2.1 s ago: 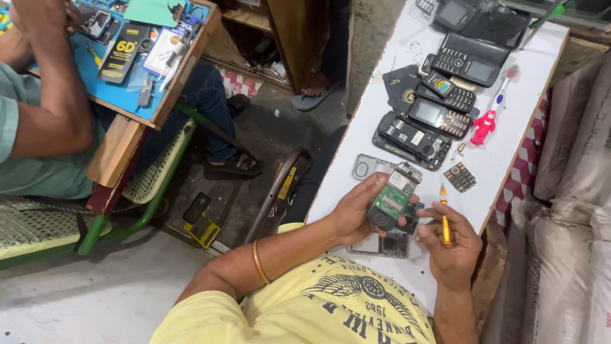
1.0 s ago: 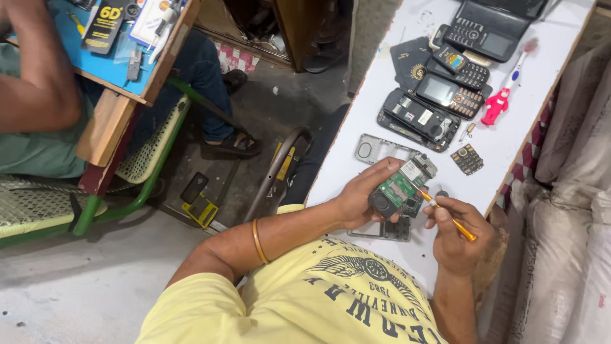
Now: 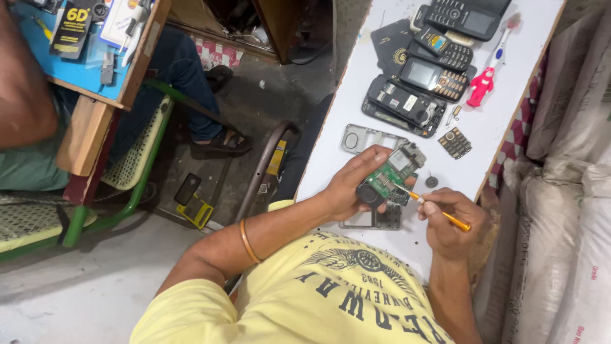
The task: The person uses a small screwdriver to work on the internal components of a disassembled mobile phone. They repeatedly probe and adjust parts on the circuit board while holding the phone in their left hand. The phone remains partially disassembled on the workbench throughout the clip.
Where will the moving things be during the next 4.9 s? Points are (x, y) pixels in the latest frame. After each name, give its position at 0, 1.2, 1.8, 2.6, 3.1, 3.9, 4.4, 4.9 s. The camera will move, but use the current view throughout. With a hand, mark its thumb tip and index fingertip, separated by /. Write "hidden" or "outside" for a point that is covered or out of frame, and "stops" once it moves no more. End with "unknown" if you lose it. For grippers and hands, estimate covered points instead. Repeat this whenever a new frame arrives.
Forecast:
green phone circuit board with screen: (390, 176) (390, 175) (408, 200) (403, 178) (394, 171) (393, 166) stops
small orange screwdriver: (432, 207) (462, 192) (458, 191) (455, 189) (450, 195) (431, 195) (420, 196) (419, 199)
left hand: (382, 154)/(398, 158) (379, 153)/(405, 154) (399, 185)/(414, 195) (388, 165)/(408, 174) (380, 157)/(402, 162) (378, 152)/(404, 162) (379, 152)/(396, 163) (380, 154)/(403, 166)
right hand: (429, 204)/(430, 197) (462, 194)/(453, 179) (446, 195)/(448, 180) (451, 191)/(443, 177) (478, 205)/(443, 182) (433, 195)/(426, 178) (420, 198)/(414, 180) (421, 201)/(414, 186)

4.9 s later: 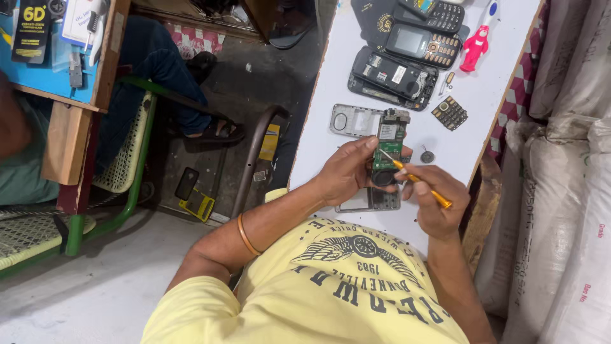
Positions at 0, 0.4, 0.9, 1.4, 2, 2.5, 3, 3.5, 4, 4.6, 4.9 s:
green phone circuit board with screen: (390, 147) (381, 148) (381, 151) (379, 150) (389, 156) (387, 152) (401, 175) (407, 182) (408, 196) (322, 117) outside
small orange screwdriver: (416, 180) (437, 176) (433, 178) (436, 182) (419, 188) (464, 170) (449, 156) (456, 163) (445, 165) (453, 158) (453, 168)
left hand: (372, 136)/(398, 147) (364, 132)/(395, 145) (365, 134)/(393, 160) (363, 133)/(390, 153) (377, 137)/(397, 158) (375, 136)/(395, 150) (392, 165)/(409, 176) (390, 176)/(402, 179) (394, 196)/(415, 186) (310, 114)/(327, 88) outside
right hand: (419, 182)/(411, 166) (425, 172)/(429, 160) (425, 173)/(426, 164) (431, 177)/(430, 169) (410, 187)/(408, 177) (462, 169)/(451, 154) (438, 162)/(434, 147) (449, 168)/(442, 156) (444, 171)/(434, 159) (448, 169)/(440, 151) (449, 174)/(440, 158)

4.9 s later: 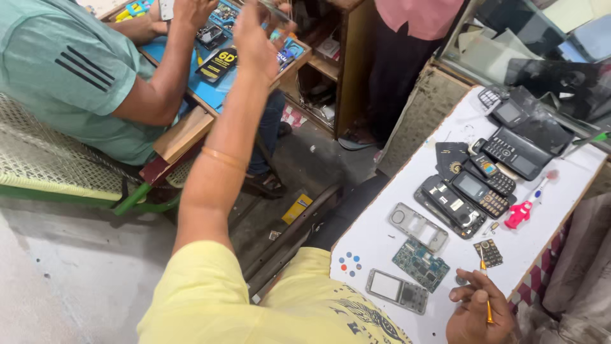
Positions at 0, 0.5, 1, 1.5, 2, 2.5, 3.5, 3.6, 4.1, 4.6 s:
green phone circuit board with screen: (273, 12) (455, 258) (464, 266) (459, 262) (458, 262) (458, 262) (456, 259) (456, 260) (460, 259) (443, 264)
small orange screwdriver: (486, 290) (484, 281) (468, 276) (468, 274) (466, 272) (467, 272) (465, 271) (465, 271) (469, 266) (467, 273)
left hand: outside (451, 260)/(463, 243) (449, 282)/(464, 255) (449, 281)/(459, 250) (449, 280)/(460, 249) (447, 279)/(459, 250) (449, 277)/(458, 253) (451, 276)/(460, 253) (457, 273)/(463, 227) (440, 257)/(450, 232)
right hand: (483, 293)/(476, 277) (471, 286)/(472, 269) (447, 291)/(463, 272) (444, 285)/(460, 270) (444, 284)/(458, 270) (444, 282)/(457, 269) (441, 280)/(455, 265) (440, 280)/(453, 264) (445, 276)/(453, 269) (451, 276)/(444, 275)

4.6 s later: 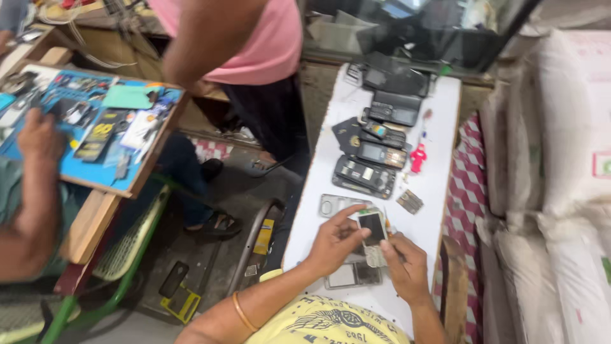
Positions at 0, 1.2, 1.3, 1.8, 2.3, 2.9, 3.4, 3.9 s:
left hand: (366, 234)/(366, 206) (371, 243)/(373, 227) (372, 246)/(374, 227) (371, 245)/(375, 228) (371, 244)/(377, 230) (373, 245)/(376, 236) (374, 245)/(374, 238) (367, 238)/(368, 233)

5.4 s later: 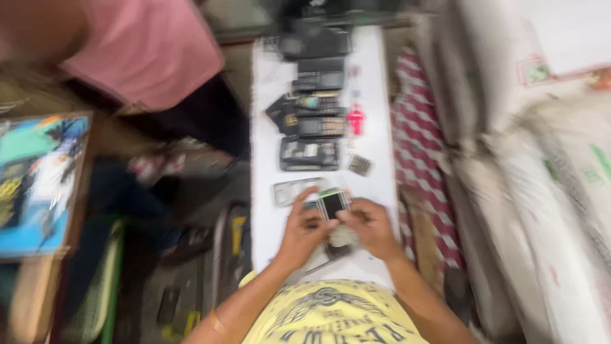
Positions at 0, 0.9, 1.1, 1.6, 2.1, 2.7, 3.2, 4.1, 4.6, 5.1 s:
green phone circuit board with screen: (335, 216) (330, 218) (318, 220) (313, 207) (327, 204) (331, 204) (331, 204) (339, 206) (334, 212) (334, 212)
small orange screwdriver: hidden (365, 206) (376, 192) (344, 201) hidden hidden hidden hidden hidden hidden
left hand: (332, 225)/(319, 193) (323, 229)/(311, 191) (319, 230)/(306, 192) (310, 222)/(297, 179) (317, 228)/(306, 179) (315, 219)/(307, 182) (315, 219)/(306, 182) (257, 321)/(266, 292) (238, 257)/(241, 233) (220, 255)/(228, 230)
right hand: (340, 216)/(346, 221) (353, 217)/(352, 212) (362, 203)/(360, 197) (330, 211)/(334, 198) (339, 209)/(338, 205) (344, 206)/(343, 203) (343, 208)/(343, 206) (342, 213)/(347, 216) (338, 218)/(343, 221) (337, 219)/(342, 221)

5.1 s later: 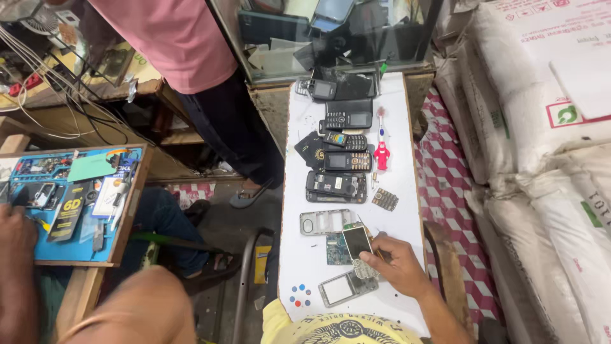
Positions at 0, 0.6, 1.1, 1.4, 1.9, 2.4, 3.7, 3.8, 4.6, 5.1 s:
green phone circuit board with screen: (360, 250) (360, 243) (356, 241) (354, 245) (354, 240) (355, 251) (354, 246) (355, 245) (353, 243) (328, 214)
small orange screwdriver: hidden (375, 242) (367, 228) (369, 238) (372, 229) (376, 224) (374, 218) (374, 219) stops
left hand: (254, 283)/(262, 259) (332, 227)/(330, 217) (339, 239)/(340, 216) (341, 241)/(342, 221) (348, 252)/(342, 212) (349, 255)/(350, 215) (342, 253)/(345, 217) (342, 252)/(344, 217) (340, 249)/(342, 213) (322, 226)/(312, 194)
right hand: (364, 257)/(368, 260) (363, 250)/(367, 252) (362, 248)/(366, 250) (360, 252)/(362, 252) (364, 251)/(364, 244) (359, 263)/(366, 215) (365, 244)/(364, 218) (366, 243)/(364, 220) (363, 246)/(361, 232) (366, 244)/(361, 234)

